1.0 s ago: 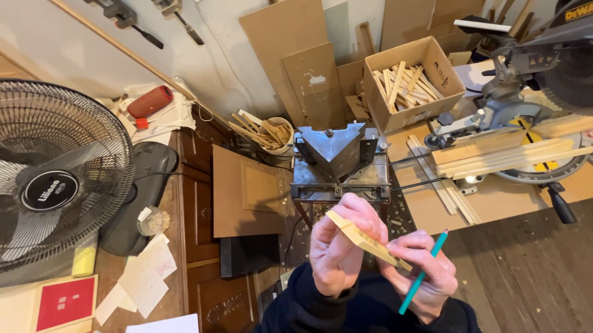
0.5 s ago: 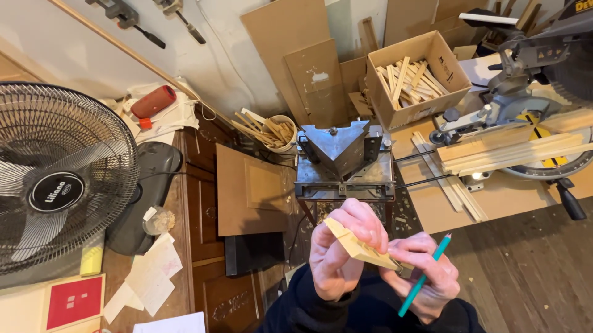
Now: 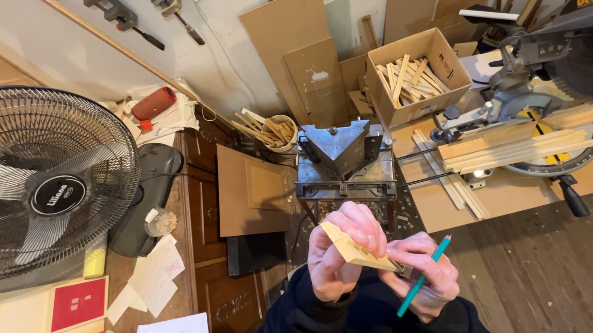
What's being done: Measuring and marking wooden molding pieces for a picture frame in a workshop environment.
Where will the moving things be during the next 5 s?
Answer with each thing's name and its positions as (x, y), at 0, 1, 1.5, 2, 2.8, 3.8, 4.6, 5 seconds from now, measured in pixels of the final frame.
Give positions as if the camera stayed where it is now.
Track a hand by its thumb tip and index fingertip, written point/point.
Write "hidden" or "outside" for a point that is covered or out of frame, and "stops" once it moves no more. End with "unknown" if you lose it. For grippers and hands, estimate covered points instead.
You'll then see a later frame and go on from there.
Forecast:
wooden molding strips: (363, 253) (359, 255) (357, 251) (347, 254) (342, 254) (340, 251) (342, 226) (359, 223)
teal pencil: (424, 276) (420, 277) (456, 270) (404, 273) (406, 265) (399, 258) (445, 225) (394, 244)
left hand: (347, 243)/(361, 243) (365, 284)/(360, 243) (364, 278)/(364, 238) (360, 271)/(370, 237) (355, 260)/(368, 241) (333, 241)/(363, 230) (334, 232)/(335, 200) (328, 208)/(317, 185)
right hand: (376, 266)/(392, 251) (369, 271)/(391, 251) (382, 286)/(398, 236) (335, 276)/(335, 247) (332, 270)/(339, 243) (326, 268)/(338, 237) (384, 237)/(391, 204) (359, 241)/(367, 218)

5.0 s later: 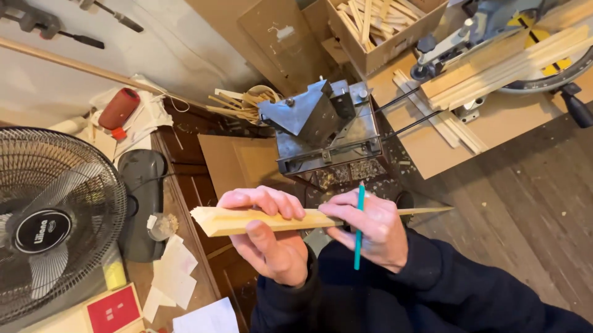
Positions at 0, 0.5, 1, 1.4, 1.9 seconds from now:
wooden molding strips: (310, 219) (297, 205) (296, 207) (296, 200) (315, 207)
teal pencil: (359, 226) (371, 199) (359, 197) (362, 196) (374, 196)
left hand: (254, 225)/(246, 196) (260, 195)/(250, 187) (257, 199)/(249, 189) (280, 194)/(252, 171) (300, 201)/(280, 177)
right hand: (325, 229)/(325, 205) (344, 215)/(328, 198) (338, 215)/(324, 202) (338, 209)/(324, 197) (346, 203)/(332, 183)

